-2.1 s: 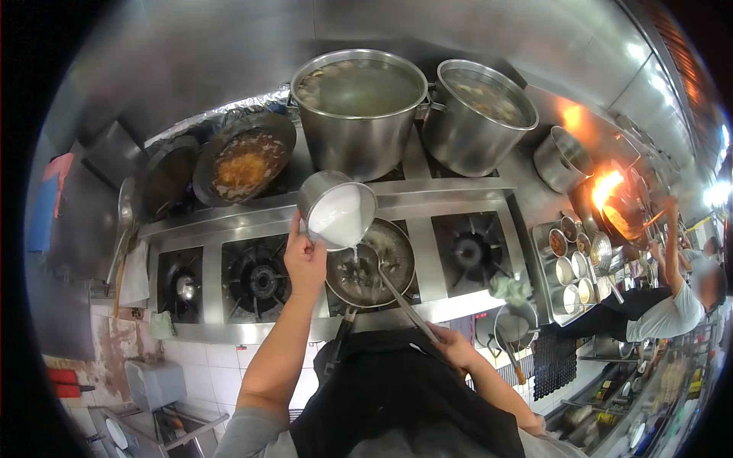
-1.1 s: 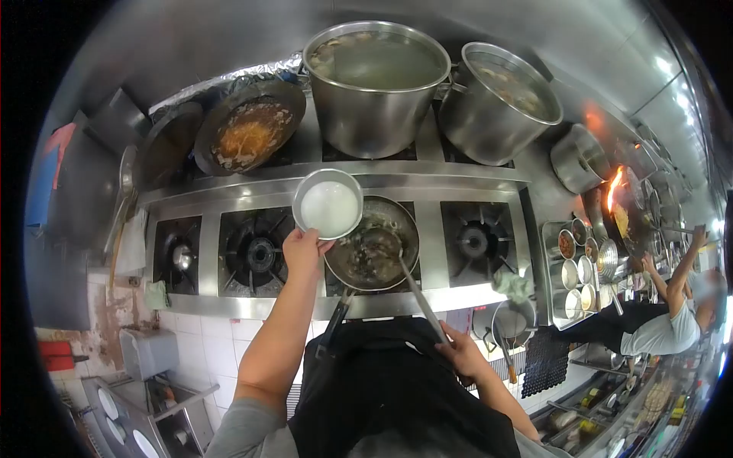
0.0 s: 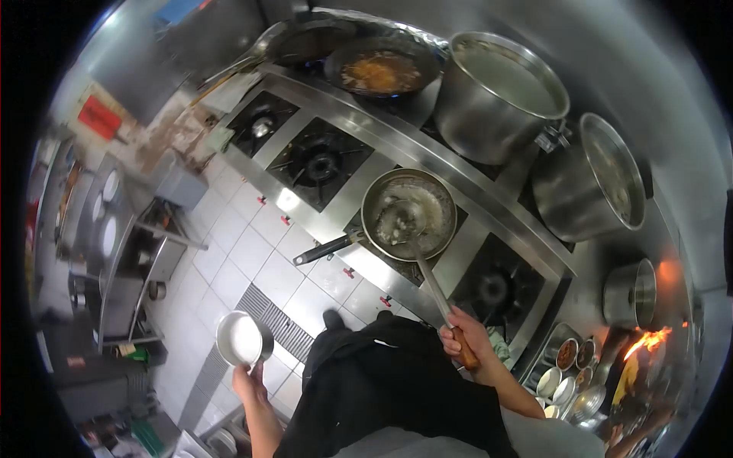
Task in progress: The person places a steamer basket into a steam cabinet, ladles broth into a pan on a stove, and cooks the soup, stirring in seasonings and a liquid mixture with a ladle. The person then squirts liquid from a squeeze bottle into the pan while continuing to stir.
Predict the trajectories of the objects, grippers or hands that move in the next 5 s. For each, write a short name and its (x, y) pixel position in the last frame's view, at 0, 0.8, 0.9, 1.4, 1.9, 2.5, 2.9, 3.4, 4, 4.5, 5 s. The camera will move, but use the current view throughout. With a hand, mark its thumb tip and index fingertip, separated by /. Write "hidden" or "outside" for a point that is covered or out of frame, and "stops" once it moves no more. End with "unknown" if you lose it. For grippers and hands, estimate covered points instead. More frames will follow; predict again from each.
small metal bowl of white slurry: (244, 339) outside outside outside outside hidden hidden hidden hidden hidden hidden
long metal ladle with wooden grip: (433, 284) (428, 268) (411, 270) hidden hidden (322, 342) (390, 277) (422, 267) (402, 270) (390, 256) (404, 261)
squeeze bottle of yellow liquid: hidden outside outside outside outside outside (198, 444) (182, 363) (240, 253) (292, 202) (329, 194)
left hand: (242, 359)/(244, 359) outside outside outside outside outside (194, 443)/(195, 449) (193, 360)/(183, 355) (249, 263)/(240, 242) (294, 220)/(299, 194) (324, 206)/(342, 185)
right hand: (450, 314)/(441, 305) (441, 295)/(441, 271) (426, 295)/(425, 273) (309, 355)/(283, 342) (296, 342)/(273, 324) (300, 347)/(286, 320) (412, 326)/(427, 299) (435, 313)/(450, 295) (414, 330)/(431, 315) (387, 299)/(384, 299) (376, 316)/(380, 313)

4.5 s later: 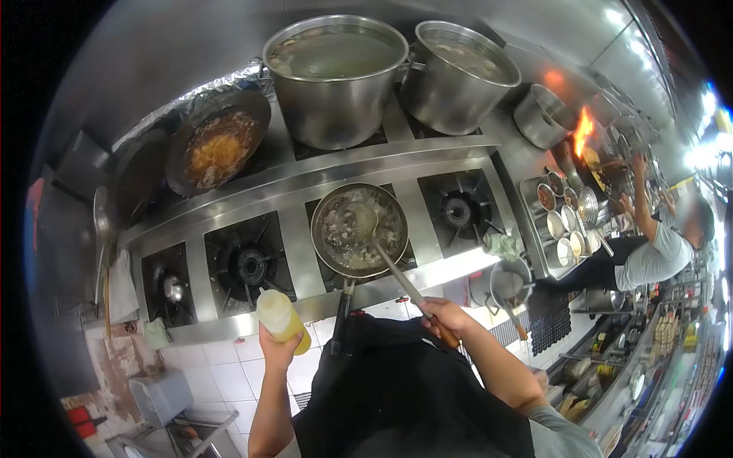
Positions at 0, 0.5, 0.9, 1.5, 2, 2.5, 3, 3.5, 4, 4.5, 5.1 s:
long metal ladle with wooden grip: (399, 275) (420, 268) (433, 265) (445, 281) (442, 281) (437, 259) (421, 247) (417, 267) (435, 449) hidden hidden
squeeze bottle of yellow liquid: (283, 322) (301, 284) (335, 230) (343, 194) (325, 223) (317, 208) (336, 266) (372, 308) outside outside outside
left hand: (299, 331)/(277, 309) (308, 296)/(298, 267) (314, 242)/(326, 217) (328, 197)/(342, 183) (310, 217)/(321, 210) (302, 210)/(310, 200) (340, 279)/(318, 258) (397, 315)/(344, 287) outside outside outside
right hand: (423, 301)/(418, 302) (440, 319)/(435, 313) (440, 321)/(439, 309) (442, 329)/(441, 317) (439, 328)/(437, 316) (444, 311)/(443, 297) (449, 287)/(446, 265) (441, 294)/(433, 266) outside outside outside

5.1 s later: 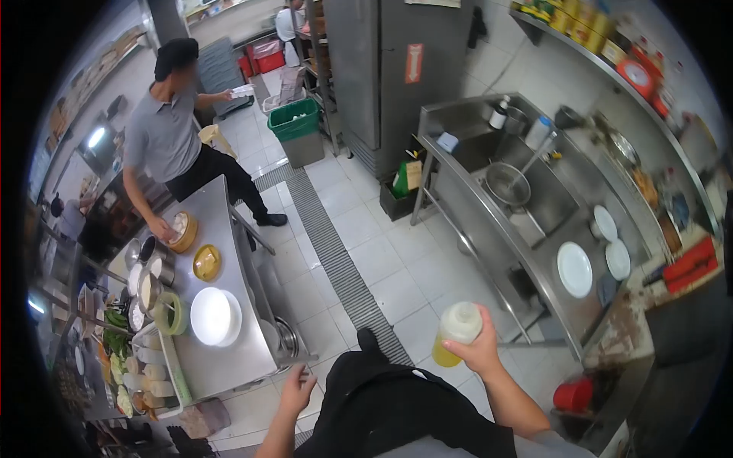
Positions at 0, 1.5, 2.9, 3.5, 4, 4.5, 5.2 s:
squeeze bottle of yellow liquid: (456, 333) (362, 96) (387, 124) hidden hidden hidden hidden
stainless steel refrigerator door: (353, 74) (336, 36) (281, 55) (332, 68) stops
left hand: (315, 376)/(303, 362) (323, 70)/(317, 59) (294, 67)/(288, 70) (281, 217)/(271, 229) (443, 341)/(447, 338) (380, 335)/(382, 343) unknown
right hand: (444, 339)/(466, 306) (359, 99)/(359, 87) (365, 131)/(369, 134) (350, 110)/(357, 111) (295, 208)/(293, 209) (280, 276)/(274, 281) (234, 276)/(235, 276)

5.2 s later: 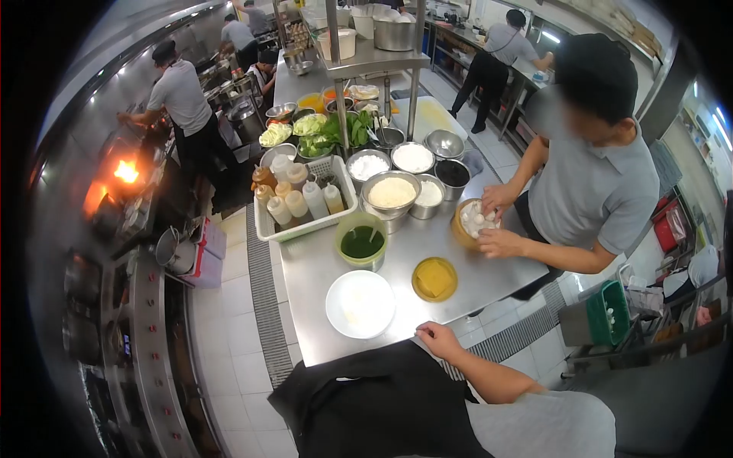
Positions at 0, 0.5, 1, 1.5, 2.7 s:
bamboo steamer basket of dumplings: (475, 223) (475, 223) (475, 223) (475, 223) (474, 200)
right hand: (418, 331)/(420, 327) (424, 313)/(426, 314) (430, 309)/(431, 310) (467, 275)/(473, 266) (475, 231)/(481, 219)

